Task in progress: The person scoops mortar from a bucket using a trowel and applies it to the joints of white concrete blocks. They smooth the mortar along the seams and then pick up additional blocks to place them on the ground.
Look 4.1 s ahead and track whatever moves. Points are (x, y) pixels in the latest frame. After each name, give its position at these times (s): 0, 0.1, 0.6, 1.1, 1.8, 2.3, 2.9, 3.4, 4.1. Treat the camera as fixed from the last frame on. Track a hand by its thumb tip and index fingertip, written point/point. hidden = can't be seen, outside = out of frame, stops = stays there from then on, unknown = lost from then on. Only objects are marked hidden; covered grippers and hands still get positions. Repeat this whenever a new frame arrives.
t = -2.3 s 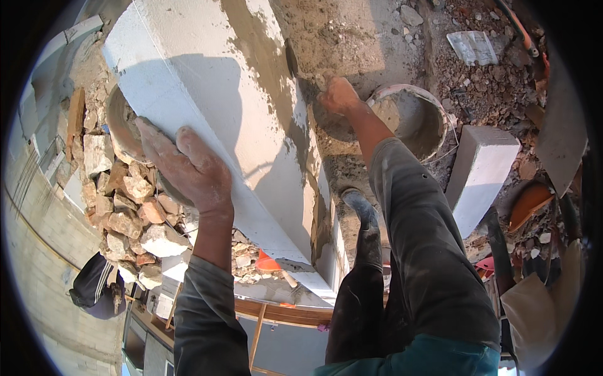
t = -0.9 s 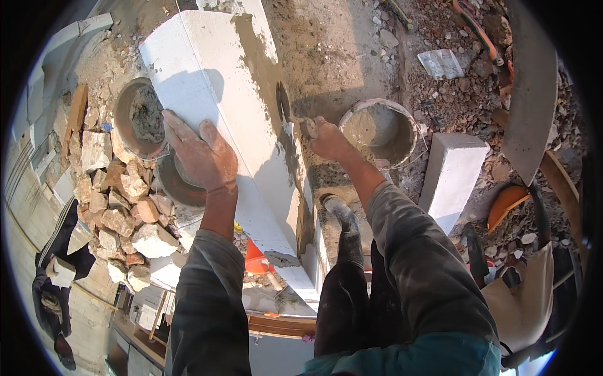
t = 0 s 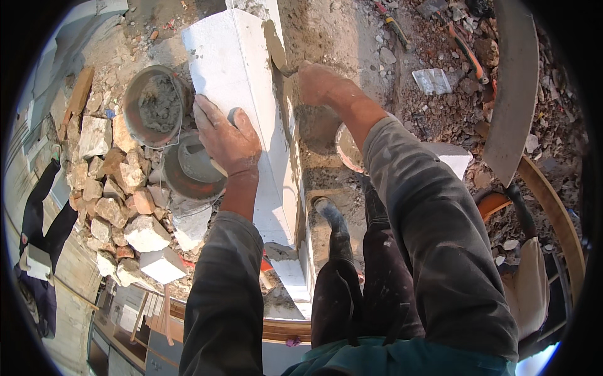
mortar trowel with wooden handle: (279, 54) (286, 99) (288, 112) (299, 165) (295, 153) (279, 72) (271, 46) (316, 226) (299, 263)
left hand: (240, 109)/(198, 96) (239, 110)/(197, 97) (235, 110)/(192, 99) (234, 106)/(190, 98) (233, 103)/(191, 97) (230, 107)/(189, 98) (238, 104)/(199, 94) (224, 114)/(200, 99) (273, 292)/(256, 290)
right hand: (316, 91)/(312, 83) (317, 134)/(314, 127) (313, 134)/(313, 129) (315, 187)/(313, 182) (308, 181)/(311, 170) (312, 122)/(317, 103) (308, 85)/(308, 67) (332, 237)/(334, 220) (329, 267)/(334, 242)

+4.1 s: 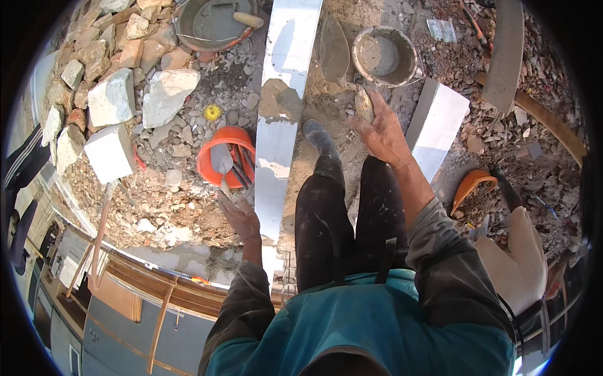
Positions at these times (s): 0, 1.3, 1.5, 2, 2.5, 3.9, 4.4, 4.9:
mortar trowel with wooden handle: (337, 60) (321, 110) (298, 197) (307, 177) (398, 79) (390, 63) (390, 63) hidden
left hand: (243, 196)/(219, 189) (270, 252)/(252, 248) (256, 253)/(236, 249) (251, 245)/(227, 236) (289, 220)/(260, 207) (267, 99)/(257, 98) (225, 107)/(221, 112) (225, 125)/(227, 135)
right hand: (353, 118)/(362, 92) (333, 140)/(335, 141) (317, 191)/(318, 191) (311, 182)/(312, 182) (394, 108)/(395, 106) (510, 156)/(507, 151) (546, 151)/(542, 148) (550, 121)/(544, 122)

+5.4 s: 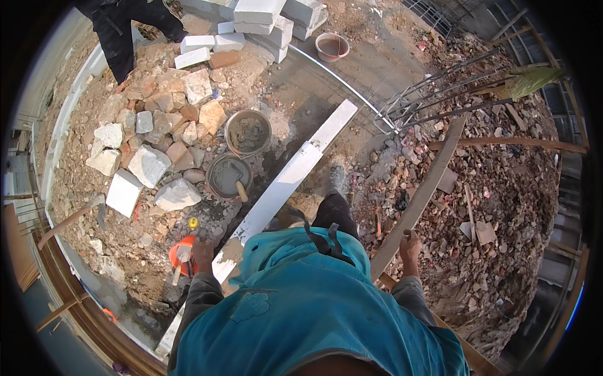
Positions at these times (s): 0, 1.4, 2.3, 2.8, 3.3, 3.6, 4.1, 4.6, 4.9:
small white block offcut: (192, 57) (192, 57) (192, 57) (192, 57) (188, 56) (215, 46) (326, 26) (367, 76) (362, 86)
left hand: (210, 239)/(205, 239) (271, 203)/(272, 202) (280, 132)/(273, 136) (214, 80)/(203, 91) (190, 59)/(188, 69) (203, 54)/(202, 66) (305, 40)/(305, 54) (354, 93)/(347, 104) (353, 100)/(347, 111)
right hand: (404, 237)/(405, 232) (466, 76)/(466, 79) (466, 79)/(466, 80) (487, 119)/(485, 130) (519, 142)/(516, 150) (507, 157)/(504, 163) (375, 76)/(382, 91) (365, 97)/(359, 102) (362, 105)/(355, 114)

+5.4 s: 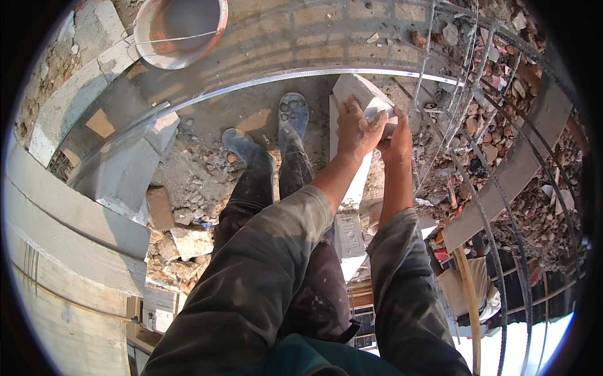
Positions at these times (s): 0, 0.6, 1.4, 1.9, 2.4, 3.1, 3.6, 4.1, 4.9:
small white block offcut: (366, 100) (373, 105) (351, 97) (335, 93) (331, 94) (234, 230) (171, 254) (121, 235) (121, 235)
small white block offcut: (136, 210) (136, 210) (136, 210) (136, 210) (136, 210) (136, 210) (136, 210) (136, 210) (134, 197)
left hand: (381, 113)/(349, 100) (378, 121)/(367, 97) (348, 123)/(337, 99) (344, 123)/(336, 114) (316, 128)/(310, 112) (213, 257)/(215, 244) (164, 281)/(171, 289) (190, 252)/(190, 252) (137, 195)/(161, 201)
right hand: (398, 109)/(384, 109) (401, 129)/(383, 114) (368, 119)/(372, 116) (357, 125)/(369, 117) (322, 123)/(363, 96) (256, 288)/(226, 267) (396, 227)/(396, 179) (386, 259)/(384, 221) (381, 276)/(397, 235)

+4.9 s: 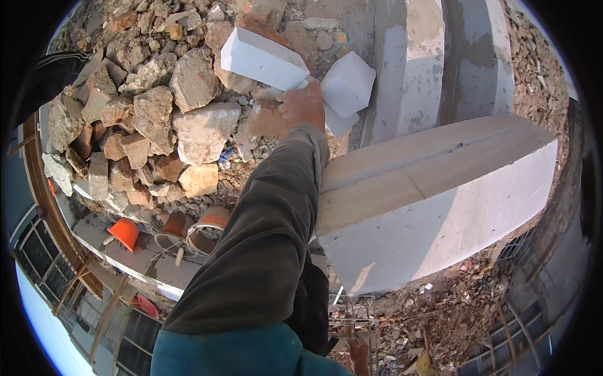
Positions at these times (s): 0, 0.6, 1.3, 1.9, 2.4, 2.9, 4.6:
small white block offcut: (332, 113) (263, 148) (305, 320) (341, 300) (337, 279) (342, 305) (445, 337)
left hand: (315, 85)/(278, 102) (233, 163)/(230, 159) (282, 289)/(278, 279) (308, 268)/(307, 249) (272, 237)/(272, 213) (263, 258)/(260, 236) (256, 313)/(252, 301)
right hand: (349, 342)/(353, 336) (349, 331)/(350, 326) (295, 354)/(337, 319) (328, 297)/(330, 309) (329, 273)/(331, 286) (334, 320)/(337, 315) (437, 230)/(438, 220)

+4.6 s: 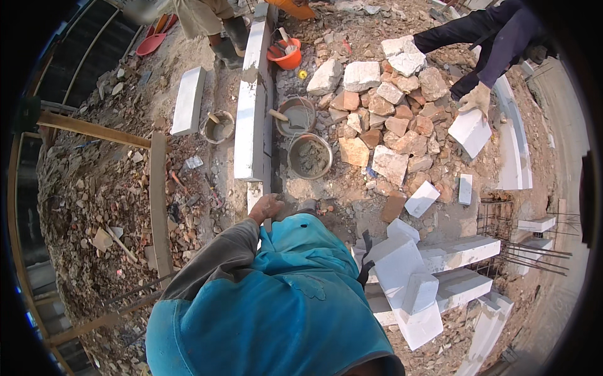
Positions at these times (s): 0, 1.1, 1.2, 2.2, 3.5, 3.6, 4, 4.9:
small white block offcut: (419, 291) (419, 291) (419, 291) (422, 316) (426, 312) stops
thick squarish white block: (469, 132) (469, 132) (469, 132) (469, 132) (409, 277) (405, 278) (396, 281) (399, 269)
left hand: (271, 208)/(267, 201) (233, 180)/(230, 175) (233, 181)/(229, 176) (383, 169)/(391, 145) (408, 268)/(406, 267) (408, 272)/(407, 269) (420, 142)/(421, 118) (218, 233)/(217, 232)
right hand: (354, 307)/(354, 306) (353, 267)/(356, 267) (356, 264)/(359, 263) (408, 320)/(430, 326) (386, 304)/(384, 298) (383, 302)/(381, 300) (365, 296)/(380, 310) (376, 250)/(373, 254)

